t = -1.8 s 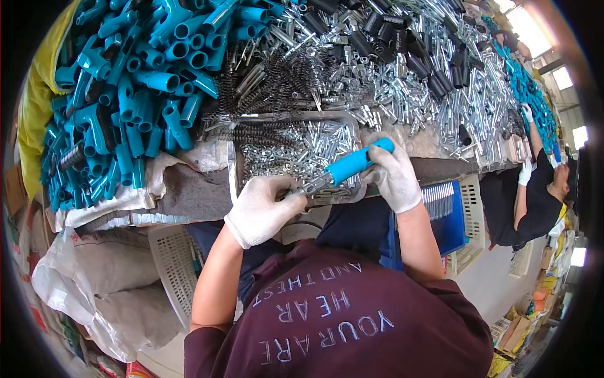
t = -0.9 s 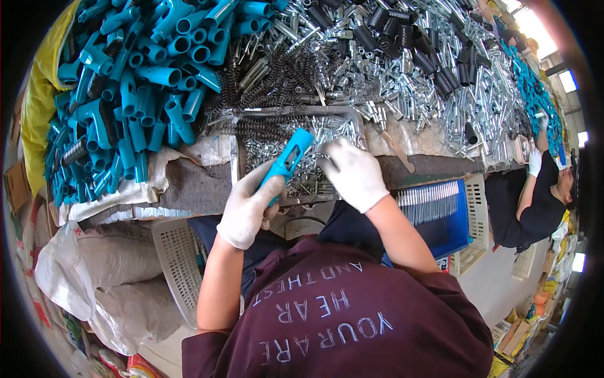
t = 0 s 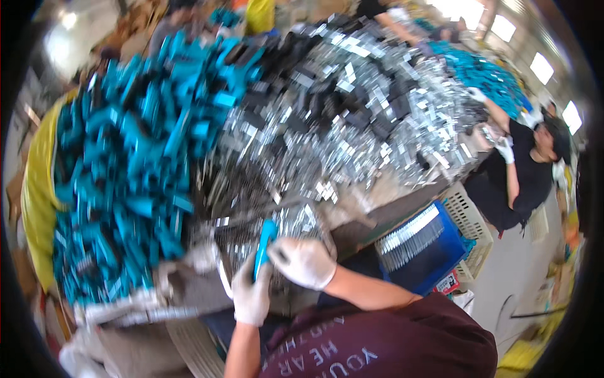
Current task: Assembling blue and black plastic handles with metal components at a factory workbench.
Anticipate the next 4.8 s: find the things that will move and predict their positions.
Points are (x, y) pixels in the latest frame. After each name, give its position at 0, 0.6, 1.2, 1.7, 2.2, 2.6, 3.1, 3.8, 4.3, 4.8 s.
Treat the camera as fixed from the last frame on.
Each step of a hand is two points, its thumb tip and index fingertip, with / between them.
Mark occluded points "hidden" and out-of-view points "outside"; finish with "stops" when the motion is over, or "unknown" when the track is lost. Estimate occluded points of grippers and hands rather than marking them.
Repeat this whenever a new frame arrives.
teal tube housing with metal core: (264, 247) (284, 224) (295, 221) (289, 227) (286, 226) (280, 236) (281, 241) (287, 237) (285, 238) (286, 242)
left hand: (267, 266)/(262, 251) (279, 244)/(280, 247) (273, 252)/(270, 248) (264, 246)/(260, 241) (258, 242)/(257, 237) (275, 248)/(270, 245) (276, 251)/(272, 251) (274, 260)/(272, 255) (271, 263)/(266, 260) (268, 251)/(261, 254)
right hand: (274, 255)/(280, 253) (290, 227)/(274, 225) (300, 219)/(291, 227) (292, 223)/(285, 233) (290, 224)/(280, 232) (287, 232)/(270, 230) (289, 238)/(272, 232) (289, 236)/(280, 222) (287, 238)/(278, 231) (292, 233)/(281, 244)

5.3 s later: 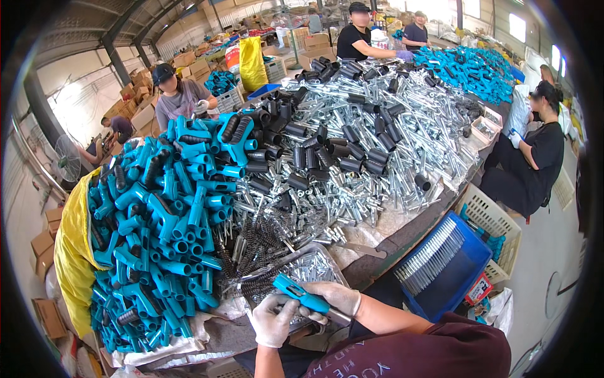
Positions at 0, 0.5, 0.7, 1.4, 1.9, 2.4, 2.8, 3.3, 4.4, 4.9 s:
teal tube housing with metal core: (301, 294) (300, 282) (302, 277) (346, 241) (320, 187) (279, 249) (297, 306) (305, 281) stops
left hand: (294, 301)/(291, 304) (293, 299)/(290, 304) (320, 304)/(319, 312) (292, 297)/(300, 299) (246, 318)/(256, 318) (245, 315)/(254, 306) (276, 310)/(266, 298) (264, 308)/(265, 299) (263, 313)/(263, 302) (265, 311)/(268, 304)
right hand: (304, 284)/(295, 301) (304, 279)/(292, 295) (303, 281)/(298, 281) (353, 232)/(341, 243) (320, 182)/(316, 187) (286, 262)/(278, 256) (300, 310)/(290, 309) (308, 276)/(300, 289) (307, 280)/(296, 294) (308, 281)/(300, 294)

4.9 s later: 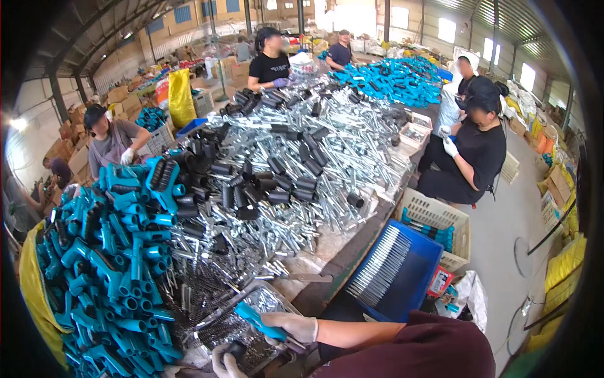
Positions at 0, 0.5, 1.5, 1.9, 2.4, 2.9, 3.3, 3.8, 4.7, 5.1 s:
teal tube housing with metal core: (260, 322) (259, 321) (259, 323) (259, 322) (260, 325) (273, 324) (279, 331) (274, 325) (267, 317) (265, 317)
black plastic sleeve: (235, 352) (236, 350) (236, 353) (236, 351) (237, 355) (235, 339) (240, 343) (272, 338) (256, 310) (255, 311)
left hand: (228, 354)/(230, 347) (229, 353)/(228, 346) (228, 355)/(230, 350) (227, 353)/(229, 347) (228, 358)/(229, 352) (239, 347)/(223, 336) (242, 351)/(227, 341) (257, 329)/(251, 331) (175, 285)/(171, 288) (187, 290)/(185, 284)
right hand: (261, 319)/(258, 332) (262, 317)/(257, 330) (262, 319)/(258, 332) (262, 317)/(255, 329) (262, 321)/(259, 333) (275, 318)/(270, 329) (282, 327)/(277, 336) (267, 345)/(262, 335) (259, 312)/(255, 317) (261, 314)/(254, 315)

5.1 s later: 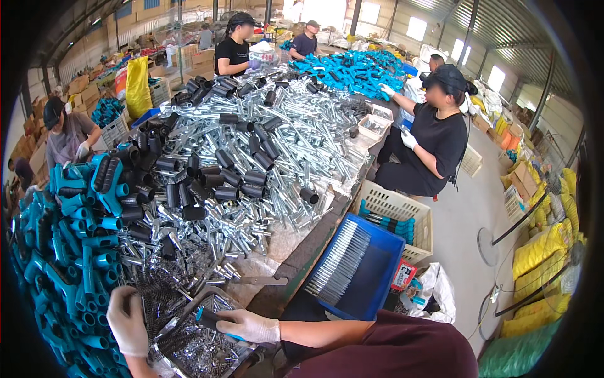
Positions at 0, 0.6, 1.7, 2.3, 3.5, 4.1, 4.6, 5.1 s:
teal tube housing with metal core: (222, 324) (224, 331) (226, 323) (220, 329) (230, 346) (229, 352) (228, 360) outside
black plastic sleeve: (210, 318) (213, 327) (217, 317) (210, 324) (220, 347) (220, 353) (217, 358) outside
teal pistol-grip handle with black pad: (88, 267) (88, 267) (114, 246) (84, 263) (139, 310) (152, 322) (153, 333) outside
left hand: (138, 301)/(134, 294) (188, 323)/(185, 311) (128, 267)/(106, 249) (87, 279)/(74, 263) (138, 318)/(115, 287) (151, 329)/(129, 303) (170, 337)/(148, 322) outside
right hand: (216, 323)/(211, 322) (219, 332)/(214, 334) (224, 323)/(224, 327) (217, 329)/(218, 334) (229, 360)/(217, 339) (230, 365)/(214, 344) (223, 365)/(220, 364) outside

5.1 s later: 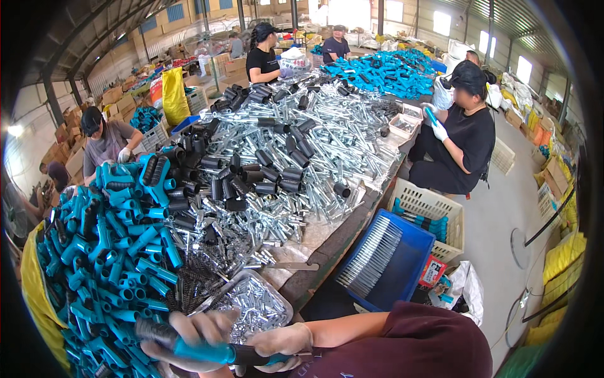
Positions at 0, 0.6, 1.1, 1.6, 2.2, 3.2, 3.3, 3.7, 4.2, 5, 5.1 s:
teal tube housing with metal core: (259, 356) (249, 330) (245, 339) (245, 331) (263, 328) (251, 327) (262, 322) (266, 357) (256, 334) (301, 278) (295, 281)
black plastic sleeve: (248, 355) (238, 326) (234, 335) (236, 328) (252, 326) (241, 325) (251, 318) (254, 358) (244, 328) (316, 273) (312, 278)
teal pistol-grip handle with black pad: (189, 347) (190, 315) (179, 313) (182, 312) (198, 321) (191, 324) (196, 303) (198, 351) (187, 310) (357, 264) (356, 271)
left hand: (149, 348)/(195, 349) (173, 314)/(169, 314) (200, 313)/(171, 304) (197, 306)/(177, 311) (135, 335)/(169, 342) (160, 303)/(182, 292) (159, 298)/(175, 285) (168, 297)/(190, 291) (203, 296)/(197, 275) (194, 238)/(191, 238) (194, 240)/(191, 240)
right hand: (254, 349)/(248, 370) (243, 329)/(234, 333) (240, 341)/(231, 341) (238, 337)/(234, 326) (255, 326)/(254, 336) (251, 332)/(252, 339) (253, 327)/(252, 338) (258, 351)/(256, 356) (251, 328)/(265, 346) (273, 285)/(264, 282) (270, 289)/(262, 285)

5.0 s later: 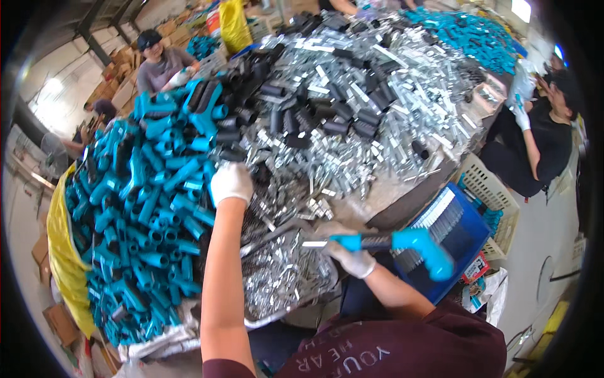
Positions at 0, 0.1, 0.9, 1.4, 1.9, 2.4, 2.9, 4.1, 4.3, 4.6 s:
teal tube housing with metal core: (358, 243) (350, 245) (347, 239) (348, 242) (325, 289) (338, 310) (335, 293) (339, 281) (341, 278) (333, 289)
black plastic sleeve: (376, 242) (370, 245) (365, 238) (366, 242) (349, 278) (366, 297) (363, 278) (364, 266) (367, 263) (354, 266)
teal pistol-grip handle with black pad: (421, 245) (417, 252) (411, 239) (410, 249) (399, 261) (426, 278) (414, 255) (418, 239) (420, 235) (406, 217)
silver metal nozzle tube: hidden hidden hidden (237, 182) (259, 315) (286, 327) (271, 324) (284, 307) (282, 311) (305, 315)
left hand: (246, 174)/(244, 172) (247, 175)/(243, 174) (247, 173)/(244, 170) (238, 189)/(233, 184) (256, 320)/(254, 311) (273, 329)/(279, 328) (276, 328)/(272, 318) (277, 315)/(268, 285) (280, 316)/(273, 287) (311, 315)/(310, 308)
right hand: (326, 244)/(316, 238) (321, 247)/(313, 240) (317, 243)/(309, 237) (318, 245)/(311, 236) (293, 314)/(282, 300) (303, 332)/(291, 320) (300, 319)/(289, 305) (302, 301)/(293, 291) (305, 300)/(297, 291) (302, 313)/(305, 310)

